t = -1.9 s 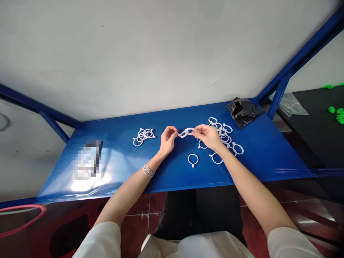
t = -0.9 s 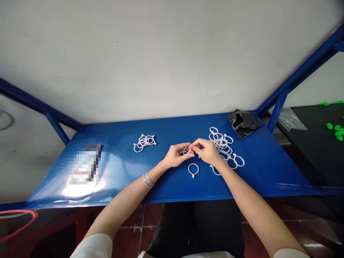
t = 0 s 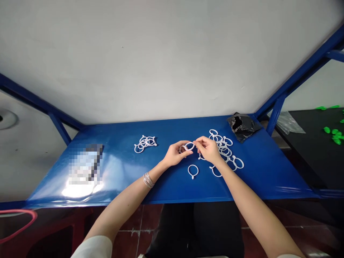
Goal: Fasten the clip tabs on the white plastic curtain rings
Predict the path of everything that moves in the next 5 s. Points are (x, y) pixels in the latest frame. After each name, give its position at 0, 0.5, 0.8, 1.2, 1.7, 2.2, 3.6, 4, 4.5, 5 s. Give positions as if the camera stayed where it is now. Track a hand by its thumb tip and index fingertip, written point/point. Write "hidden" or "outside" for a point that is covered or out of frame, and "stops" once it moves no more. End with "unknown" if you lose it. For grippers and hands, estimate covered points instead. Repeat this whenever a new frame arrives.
linked pair of white plastic curtain rings: (188, 147) (156, 135) (142, 141) hidden hidden hidden hidden hidden hidden hidden
white plastic curtain ring: (193, 171) (193, 171) (193, 171) (193, 171) (191, 168) hidden (186, 156) (187, 157) (181, 147) (182, 142)
left hand: (194, 152)/(191, 144) (161, 137)/(156, 131) (148, 147)/(142, 137) (167, 144)/(163, 130) (199, 177)/(201, 169) (188, 149)/(185, 148) (194, 159)/(186, 160) (197, 161)/(188, 163) (187, 148)/(184, 147) (187, 149)/(186, 139)
right hand: (190, 142)/(195, 146) (193, 139)/(195, 142) (192, 140)/(194, 142) (202, 135)/(203, 137) (202, 140)/(203, 140) (197, 152)/(199, 151) (183, 153)/(194, 157) (184, 150)/(195, 159) (194, 150)/(194, 148) (195, 162)/(193, 155)

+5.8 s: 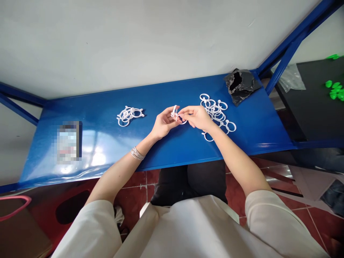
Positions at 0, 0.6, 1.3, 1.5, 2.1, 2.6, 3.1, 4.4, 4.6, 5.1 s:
white plastic curtain ring: (174, 112) (173, 119) (177, 113) (177, 114) (178, 116) (180, 116) (177, 123) hidden hidden (184, 120)
white plastic curtain ring: (182, 119) (181, 125) (181, 115) (182, 115) (180, 112) (174, 112) (180, 122) hidden hidden (186, 120)
left hand: (183, 123)/(179, 108) (174, 131)/(172, 121) (181, 123)/(181, 114) (182, 123)/(182, 117) (180, 118)/(179, 115) (174, 110)/(172, 109) (181, 121)/(181, 118) (183, 123)/(180, 128) (183, 122)/(181, 125) (183, 121)/(180, 122)
right hand: (175, 116)/(178, 116) (177, 110)/(185, 125) (181, 109)/(183, 116) (180, 110)/(182, 116) (179, 108)/(184, 116) (179, 107)/(185, 112) (181, 111)/(176, 121) (178, 114)/(184, 126) (179, 112)/(187, 124) (175, 128)/(183, 124)

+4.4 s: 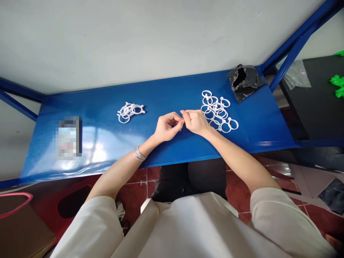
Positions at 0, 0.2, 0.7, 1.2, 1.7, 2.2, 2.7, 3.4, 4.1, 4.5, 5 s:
white plastic curtain ring: hidden hidden (186, 117) (187, 117) (189, 115) (191, 117) (193, 118) (181, 110) (186, 105) (188, 112) (187, 114)
white plastic curtain ring: hidden hidden (188, 117) (190, 116) (192, 114) hidden hidden (179, 101) (189, 99) (189, 102) (189, 103)
left hand: (185, 120)/(181, 125) (185, 119)/(183, 122) (185, 118)/(181, 120) (80, 119)/(60, 112) (84, 126)/(55, 124) (99, 109)/(79, 98) (197, 110)/(193, 112) (175, 94)/(177, 103) (183, 100)/(180, 106) (185, 103)/(185, 108) (189, 109)/(188, 101)
right hand: (180, 111)/(186, 123) (181, 109)/(189, 121) (177, 125)/(184, 121) (176, 122)/(183, 120) (178, 120)/(184, 119) (186, 110)/(187, 112) (188, 108)/(188, 103) (174, 123)/(178, 107) (189, 97)/(187, 100) (187, 96)/(189, 103) (186, 96)/(186, 107)

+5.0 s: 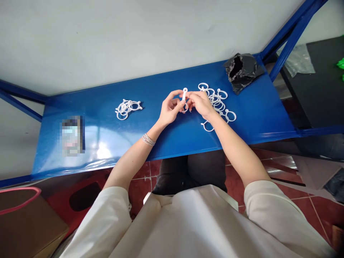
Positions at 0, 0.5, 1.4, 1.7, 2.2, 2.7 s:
white plastic curtain ring: (183, 108) (179, 104) (197, 104) stops
white plastic curtain ring: (184, 96) (183, 96) (196, 92) (197, 93) stops
left hand: (185, 102)/(184, 94) (189, 102)/(181, 92) (84, 113)/(75, 113) (79, 121)/(73, 127) (64, 127)/(55, 131) (71, 128)/(57, 128)
right hand: (181, 88)/(182, 101) (183, 88)/(179, 91) (197, 69)/(194, 91) (196, 69)/(194, 91) (199, 69)/(194, 91) (201, 66)/(195, 90)

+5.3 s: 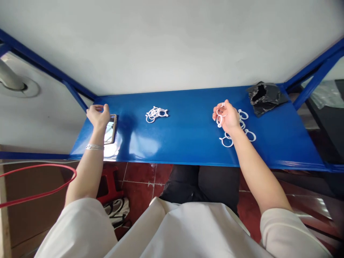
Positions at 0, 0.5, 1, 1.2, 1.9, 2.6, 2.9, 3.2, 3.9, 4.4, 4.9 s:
white plastic curtain ring: (219, 120) (224, 123) (223, 123) (207, 118) (201, 111) (202, 109) (203, 108) (201, 111) (202, 111) (202, 111) (188, 105)
white plastic curtain ring: (221, 111) (223, 118) (217, 113) (215, 110) (210, 109) (211, 107) (210, 106) (208, 109) (210, 108) (207, 111) (191, 109)
right hand: (225, 92)/(220, 108) (224, 97)/(224, 109) (223, 96)/(225, 109) (215, 101)/(214, 106) (209, 106)/(212, 108) (213, 103)/(209, 104) (212, 102)/(211, 106) (214, 102)/(213, 114) (217, 103)/(216, 113) (209, 105)/(211, 113) (205, 109)/(205, 110)

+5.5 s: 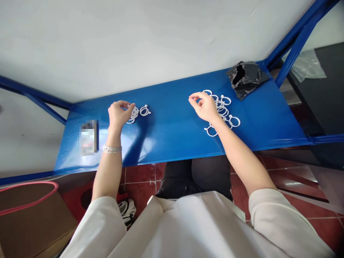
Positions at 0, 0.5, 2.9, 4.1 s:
white plastic curtain ring: hidden hidden (185, 104) (185, 114)
left hand: (133, 105)/(131, 107) (134, 106)/(130, 104) (192, 134)/(188, 139) (187, 110)/(175, 117)
right hand: (188, 99)/(188, 99) (193, 93)/(193, 95) (189, 101)/(187, 99) (174, 123)/(183, 114)

